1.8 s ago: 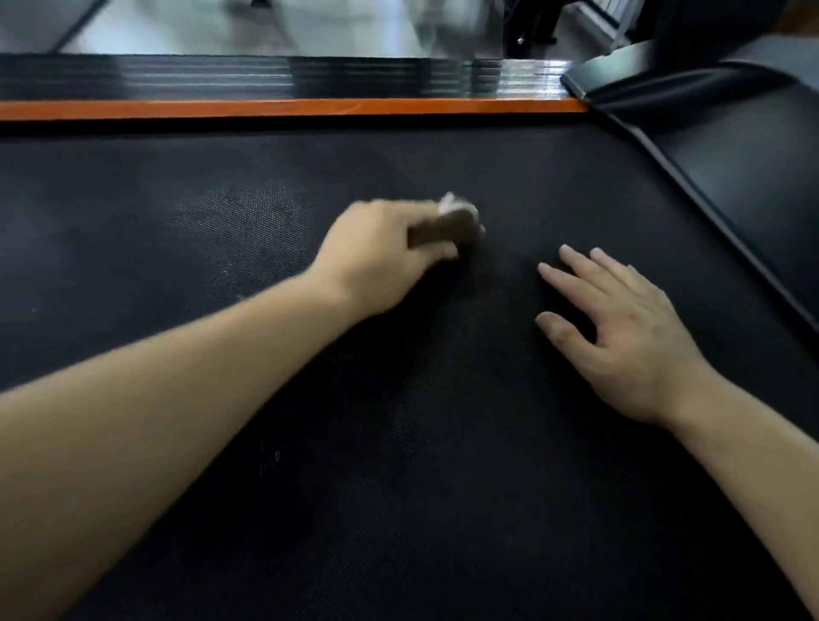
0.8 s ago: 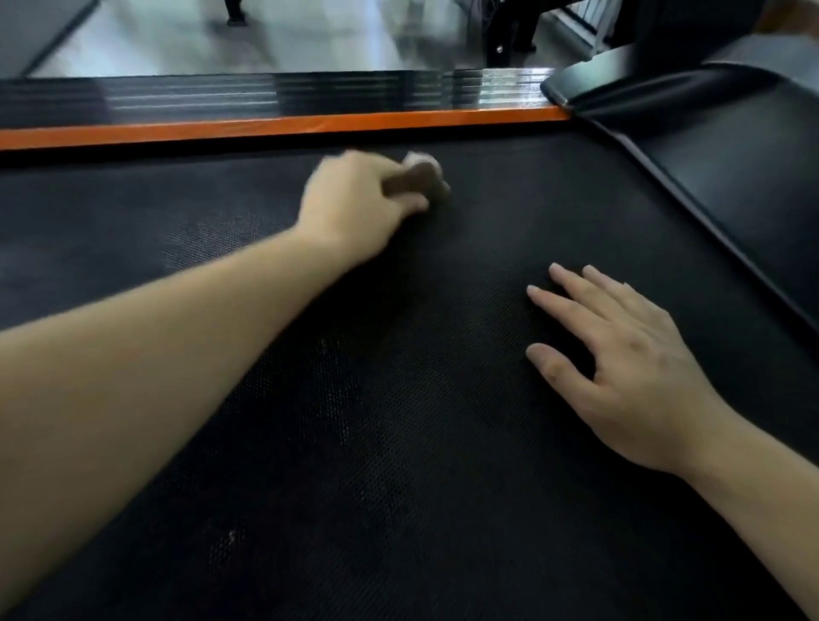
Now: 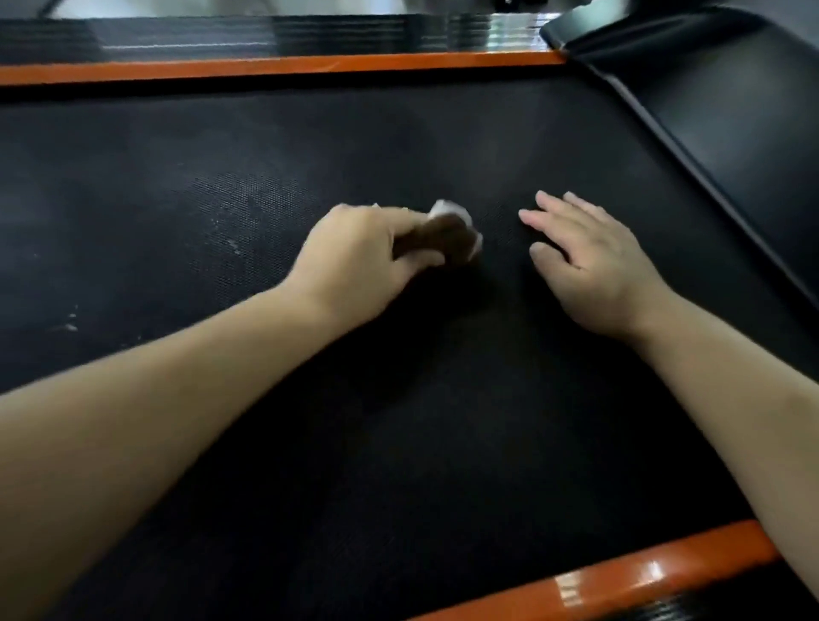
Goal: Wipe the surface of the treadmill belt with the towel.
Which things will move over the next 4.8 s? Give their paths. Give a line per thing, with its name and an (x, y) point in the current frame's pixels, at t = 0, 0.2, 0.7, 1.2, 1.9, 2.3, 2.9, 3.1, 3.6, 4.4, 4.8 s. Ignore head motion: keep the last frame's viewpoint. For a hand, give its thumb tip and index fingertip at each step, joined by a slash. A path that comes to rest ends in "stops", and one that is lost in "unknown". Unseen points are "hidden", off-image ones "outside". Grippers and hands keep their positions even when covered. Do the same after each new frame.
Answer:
brown and grey folded towel: (447, 233) (544, 366) (511, 223) (487, 147) (557, 244) (485, 248) (478, 87) (403, 105) (527, 69) (550, 78) (531, 100)
left hand: (443, 256)/(454, 236) (523, 402)/(547, 348) (501, 243)/(511, 215) (479, 160)/(472, 152) (541, 269)/(544, 223) (414, 237)/(409, 200) (419, 234)/(406, 183) (419, 236)/(407, 185) (419, 235)/(409, 183) (428, 240)/(426, 184) (428, 237)/(427, 181)
right hand: (538, 245)/(519, 212) (561, 241)/(530, 224) (549, 256)/(531, 217) (547, 258)/(527, 213) (596, 229)/(587, 176) (478, 276)/(497, 247) (461, 91)/(481, 84) (397, 112)/(410, 112) (514, 75)/(532, 65) (533, 89)/(552, 87) (519, 115)/(534, 115)

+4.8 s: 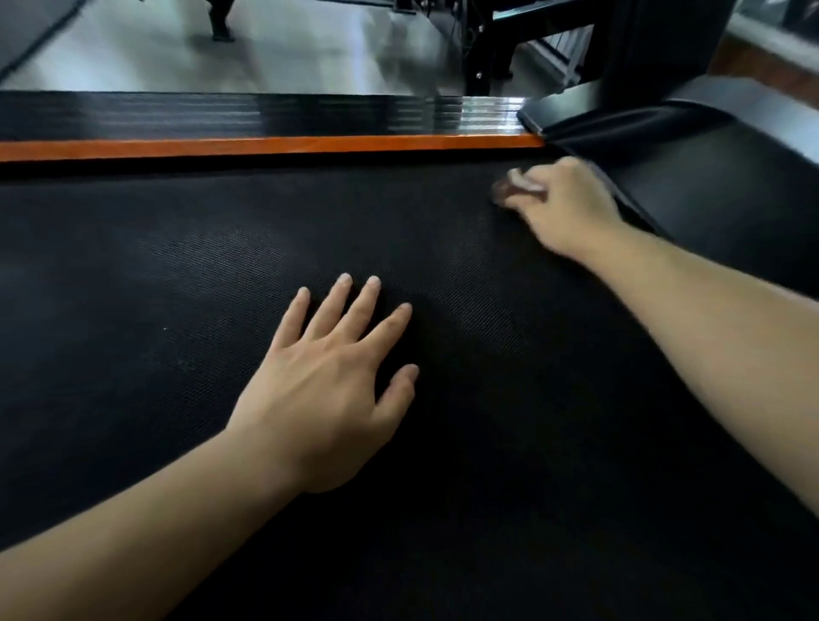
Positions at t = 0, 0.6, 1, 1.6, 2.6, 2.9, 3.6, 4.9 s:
brown and grey folded towel: (516, 188) (570, 184) (484, 221) (607, 200) (497, 291) (630, 233) (592, 267) (681, 302)
left hand: (415, 362)/(411, 284) (420, 363)/(418, 290) (421, 364)/(419, 292) (420, 366)/(418, 296) (421, 367)/(416, 299) (421, 369)/(416, 301) (448, 377)/(417, 311) (453, 384)/(431, 320)
right hand: (504, 203)/(518, 202) (555, 190)/(567, 191) (474, 237)/(492, 240) (587, 204)/(606, 201) (492, 296)/(508, 312) (614, 234)/(629, 233) (575, 280)/(592, 271) (656, 303)/(683, 304)

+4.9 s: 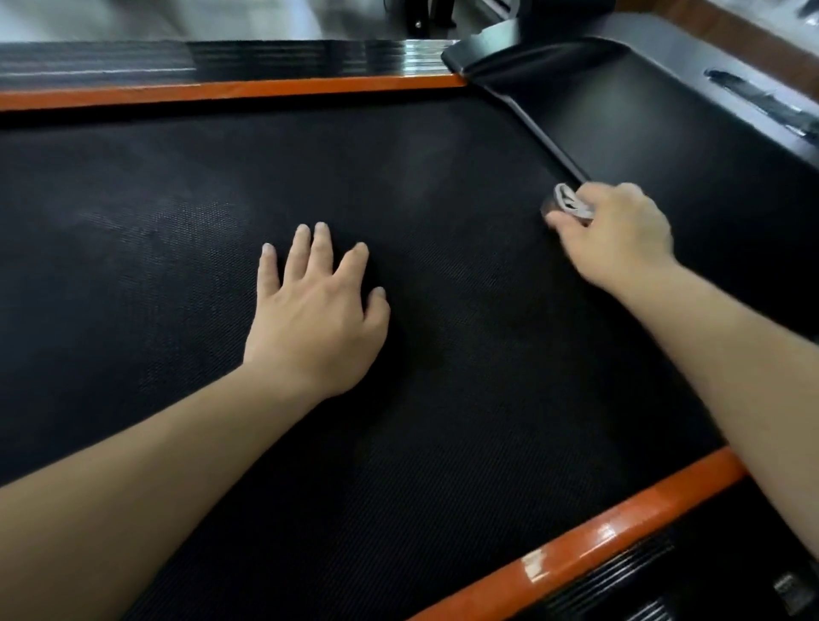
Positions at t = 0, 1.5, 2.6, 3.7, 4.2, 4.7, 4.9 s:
brown and grey folded towel: (567, 205) (650, 314) (547, 372) (436, 328) (439, 459) (252, 462) (243, 389)
left hand: (377, 282)/(358, 235) (396, 298)/(393, 253) (403, 387)/(396, 317) (141, 559)/(208, 417) (99, 587)/(181, 441) outside outside
right hand: (547, 207)/(571, 208) (639, 335)/(652, 325) (520, 396)/(569, 400) (408, 348)/(443, 343) (424, 481)/(473, 491) (242, 479)/(272, 478) (222, 413)/(263, 391)

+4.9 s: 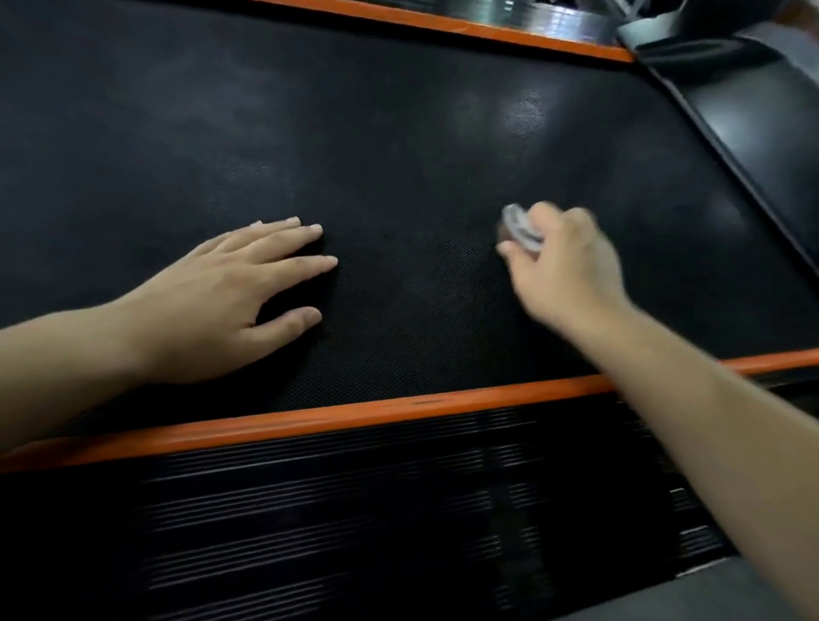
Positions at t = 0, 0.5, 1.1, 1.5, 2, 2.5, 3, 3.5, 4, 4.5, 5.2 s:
brown and grey folded towel: (518, 229) (349, 287) (506, 291) (423, 241) (291, 253) (232, 314) (11, 285) (144, 275) (118, 322) outside outside
left hand: (319, 310)/(340, 256) (249, 329)/(288, 262) (163, 329)/(236, 265) (19, 321)/(111, 267) (3, 323)/(101, 266) outside/(86, 273) outside outside outside outside outside
right hand: (502, 241)/(526, 235) (339, 314)/(363, 306) (485, 293)/(528, 297) (405, 241)/(436, 246) (277, 266)/(300, 269) (225, 318)/(240, 328) outside/(21, 312) (142, 294)/(148, 296) (113, 320)/(125, 339) outside outside

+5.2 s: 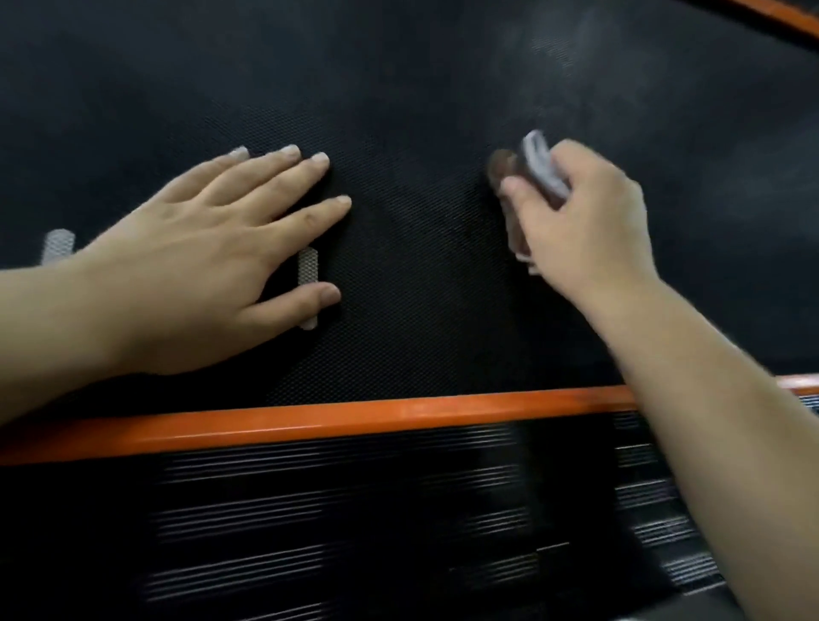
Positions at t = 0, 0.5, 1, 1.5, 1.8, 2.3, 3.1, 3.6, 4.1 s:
brown and grey folded towel: (527, 182) (498, 281) (362, 283) (321, 179) (283, 262) (371, 267) (95, 133) outside outside
left hand: (332, 283)/(342, 193) (304, 282)/(303, 190) (268, 278)/(286, 195) (164, 249)/(176, 170) (142, 241)/(177, 170) outside/(67, 176) outside outside outside
right hand: (500, 183)/(532, 195) (481, 280)/(512, 285) (345, 302)/(371, 297) (326, 194)/(346, 184) (270, 294)/(310, 290) (346, 273)/(385, 289) (77, 141)/(112, 160) outside outside

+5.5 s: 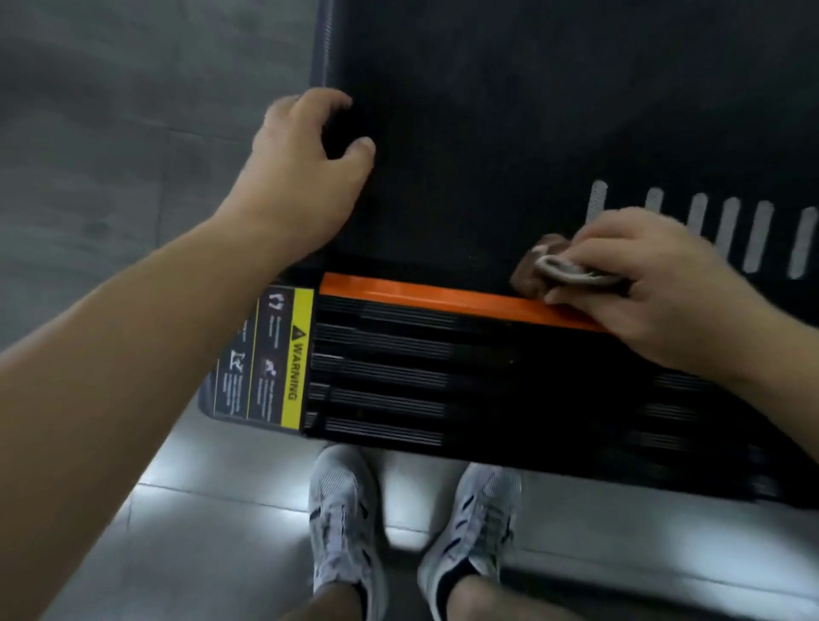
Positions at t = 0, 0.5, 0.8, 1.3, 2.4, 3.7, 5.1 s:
brown and grey folded towel: (557, 266) (510, 216) (492, 242) (429, 506) outside hidden outside
left hand: (369, 136)/(350, 92) (346, 178)/(339, 132) (356, 158)/(369, 121) (387, 366)/(437, 316) outside outside outside
right hand: (546, 289)/(543, 278) (498, 209)/(505, 209) (475, 237)/(494, 228) (424, 492)/(447, 491) outside unknown

